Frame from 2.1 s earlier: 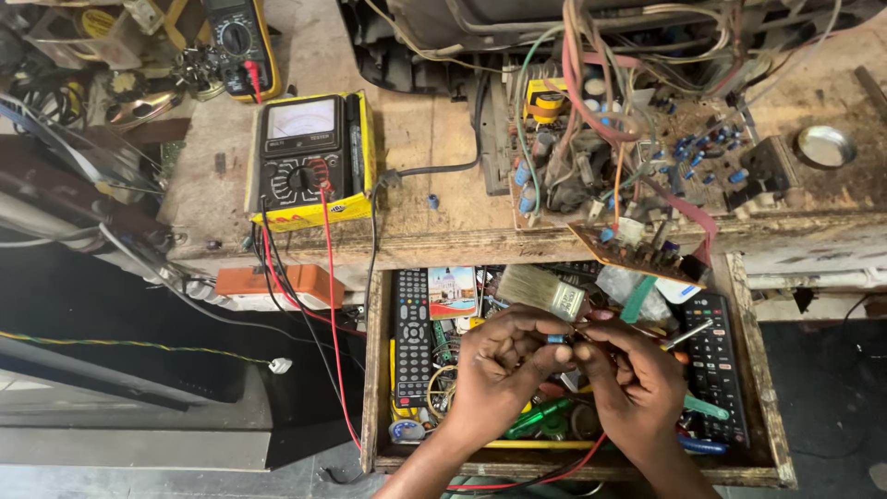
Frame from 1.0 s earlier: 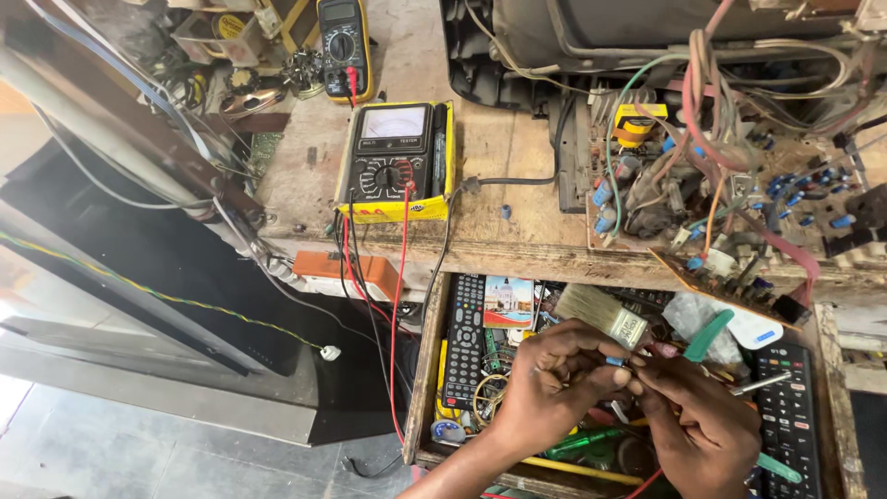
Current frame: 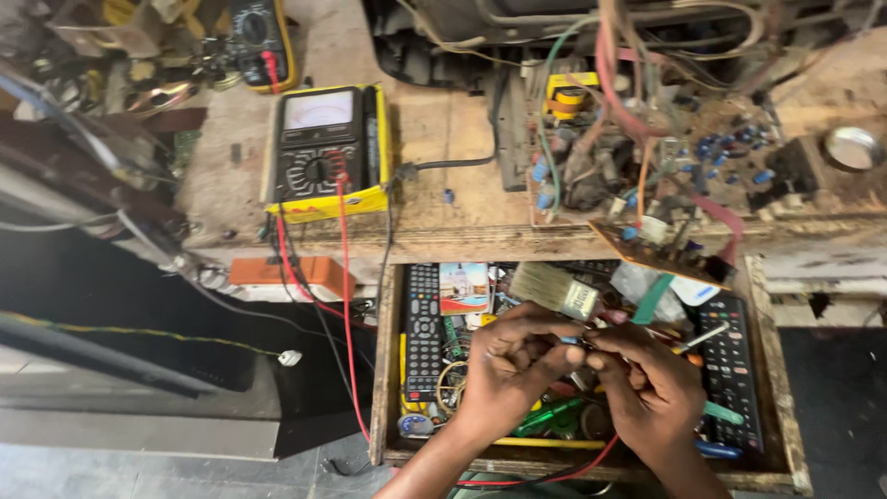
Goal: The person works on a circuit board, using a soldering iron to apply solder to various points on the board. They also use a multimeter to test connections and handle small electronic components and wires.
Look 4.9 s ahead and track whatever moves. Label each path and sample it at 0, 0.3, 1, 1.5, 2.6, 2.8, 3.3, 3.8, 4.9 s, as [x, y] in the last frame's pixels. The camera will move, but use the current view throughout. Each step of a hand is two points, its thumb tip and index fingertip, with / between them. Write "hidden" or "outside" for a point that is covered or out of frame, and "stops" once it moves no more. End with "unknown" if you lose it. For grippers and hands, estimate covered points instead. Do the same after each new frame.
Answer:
left hand: [574, 353]/[578, 332] [579, 355]/[586, 334] [588, 358]/[597, 336] [591, 356]/[598, 333] [591, 353]/[595, 333] [592, 354]/[596, 333] [590, 357]/[595, 333] [587, 355]/[591, 335] [577, 352]/[577, 334]
right hand: [598, 355]/[604, 334] [601, 356]/[608, 337] [618, 359]/[620, 334] [613, 351]/[622, 330] [610, 352]/[614, 331] [613, 349]/[619, 333] [612, 354]/[617, 336] [612, 353]/[614, 334] [613, 360]/[618, 341]

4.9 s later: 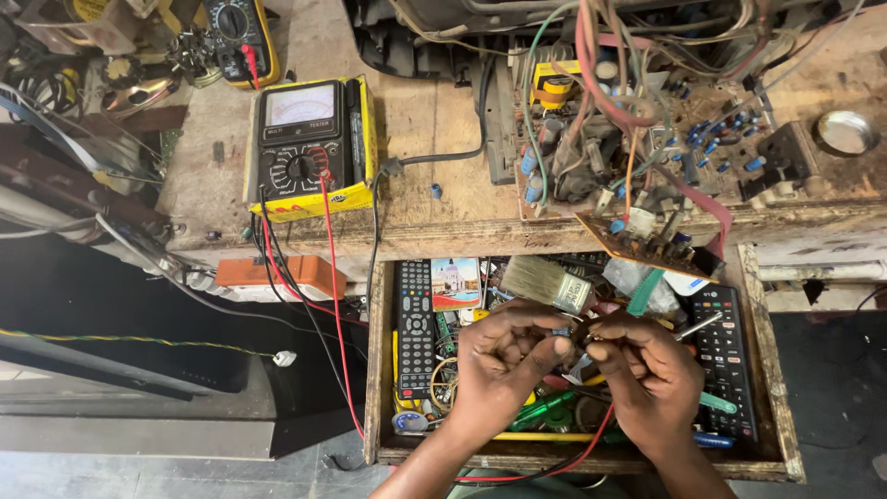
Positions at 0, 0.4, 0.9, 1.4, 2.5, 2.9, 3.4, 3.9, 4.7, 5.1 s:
red multimeter probe: [629, 353] [611, 350] [601, 346] [599, 349] [617, 345] [606, 350] [604, 350] [609, 362] [612, 350] [604, 351]
left hand: [561, 344]/[561, 325] [558, 347]/[559, 325] [560, 353]/[560, 329] [561, 354]/[559, 337] [569, 356]/[562, 341] [568, 358]/[559, 350] [566, 361]/[558, 353] [556, 354]/[535, 360] [566, 352]/[546, 354] [558, 351]/[550, 343]
right hand: [598, 349]/[603, 330] [587, 351]/[591, 330] [582, 353]/[589, 330] [579, 357]/[584, 334] [594, 347]/[600, 328] [587, 352]/[591, 331] [583, 356]/[591, 335] [582, 362]/[586, 343] [590, 349]/[599, 330] [587, 356]/[593, 335]

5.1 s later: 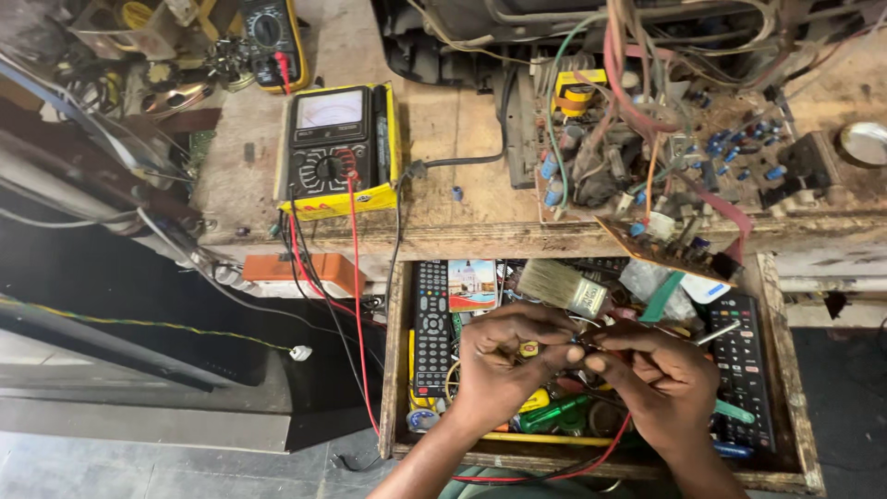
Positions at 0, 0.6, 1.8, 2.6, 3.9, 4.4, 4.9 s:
small blue capacitor: [577, 341] [577, 346] [580, 342] hidden hidden hidden [509, 334]
stubby blue capacitor: [457, 193] [457, 193] [457, 193] [457, 193] [454, 193] [535, 311] [531, 313]
black multimeter probe: [600, 333] [599, 339] hidden hidden [585, 345] [592, 336] [587, 336]
left hand: [573, 353]/[565, 345] [573, 356]/[564, 351] [572, 355]/[570, 343] [571, 351]/[564, 350] [463, 205]/[441, 174] [529, 314]/[542, 303] [518, 303]/[535, 311]

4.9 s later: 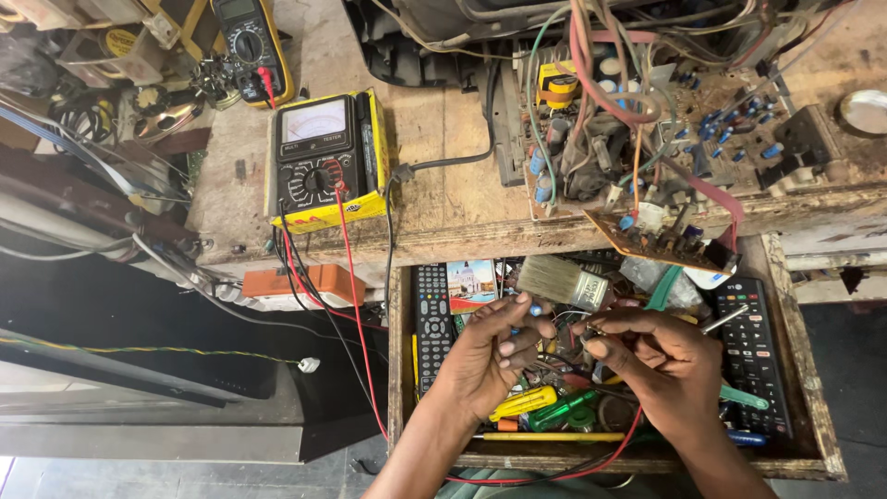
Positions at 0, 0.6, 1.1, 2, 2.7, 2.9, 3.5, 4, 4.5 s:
stubby blue capacitor: [535, 309] [555, 331] [563, 335] [573, 332] [567, 327] [572, 336] [565, 329] stops
left hand: [521, 300]/[538, 307] [561, 344]/[564, 322] [569, 345]/[575, 330] [573, 346]/[584, 323] [572, 338]/[580, 317] [572, 346]/[582, 324] [569, 340]/[577, 324] [568, 337]/[573, 320] [569, 337]/[576, 327]
right hand: [601, 345]/[603, 323] [593, 354]/[595, 331] [589, 358]/[587, 338] [603, 342]/[605, 324] [609, 341]/[615, 321] [606, 343]/[608, 324] stops

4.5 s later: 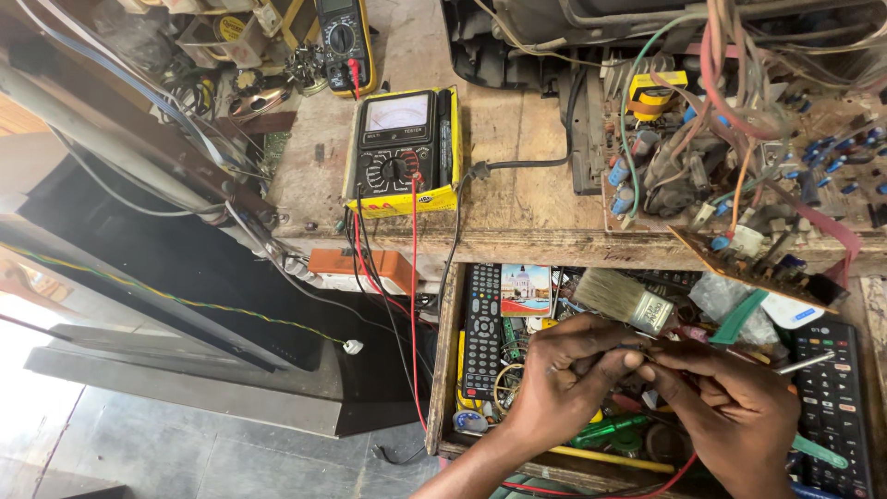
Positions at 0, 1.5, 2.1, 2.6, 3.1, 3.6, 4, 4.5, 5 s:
stubby blue capacitor: [632, 348] [629, 353] [640, 358] [585, 309] [544, 248] [505, 188] stops
red multimeter probe: [693, 378] [706, 378] [698, 375] [705, 376] [791, 396] [791, 420] [762, 456] [732, 437] [778, 448]
black multimeter probe: hidden [656, 360] [662, 358] [667, 356] [763, 374] [715, 376] [710, 381] stops
blue-handled pliers: [803, 490] [803, 490] [803, 490] [803, 490] [803, 490] [803, 490] [803, 490] [723, 457] [781, 453]
left hand: [630, 356]/[638, 348] [641, 365]/[644, 348] [636, 369]/[647, 351] [588, 321]/[598, 304] [500, 194]/[504, 184] [564, 353]/[604, 327] [538, 333]/[542, 339] [509, 329]/[508, 331] [605, 404]/[603, 383]
right hand: [662, 370]/[667, 348] [653, 375]/[657, 357] [664, 377]/[658, 352] [662, 374]/[661, 349] [834, 374]/[844, 344] [779, 410]/[773, 354] [748, 494]/[761, 470] outside/[741, 476] outside/[787, 456]

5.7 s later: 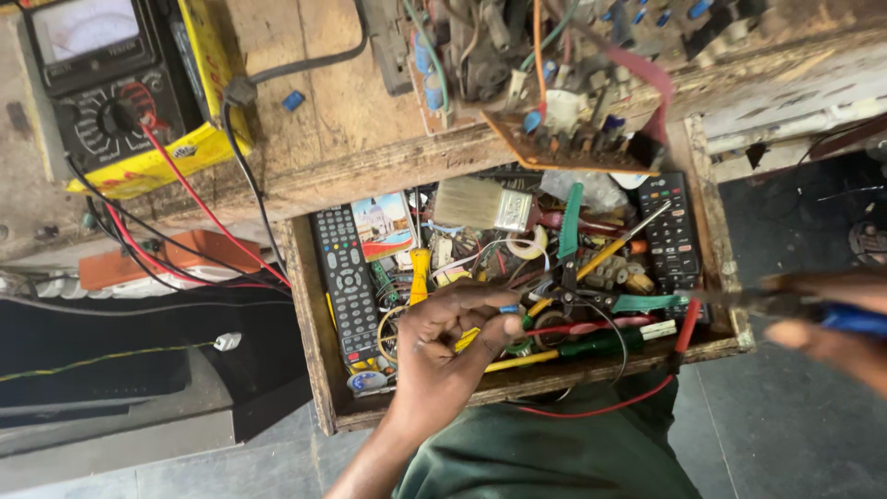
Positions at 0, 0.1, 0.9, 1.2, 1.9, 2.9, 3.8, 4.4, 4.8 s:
small blue capacitor: [509, 309] [501, 289] [479, 250] [459, 236] [497, 237] [512, 250] [527, 261] stops
blue-handled pliers: [804, 308] [693, 334] [586, 297] [594, 286] [596, 291] hidden hidden hidden hidden
thin flat metal blade: hidden hidden outside outside hidden [540, 245] [543, 253] stops
left hand: [515, 323]/[512, 298] [506, 299]/[509, 280] [481, 264]/[475, 245] [464, 253]/[454, 232] [501, 253]/[495, 234] [517, 264]/[511, 243] [528, 275]/[523, 261] [528, 269]/[522, 250] [533, 275]/[529, 254]
right hand: [729, 345]/[744, 328] [671, 374]/[694, 367] [575, 311]/[567, 264] [635, 278]/[625, 231] outside [544, 251]/[541, 232] [567, 262]/[550, 245] [558, 259]/[558, 239] [548, 258]/[550, 244]

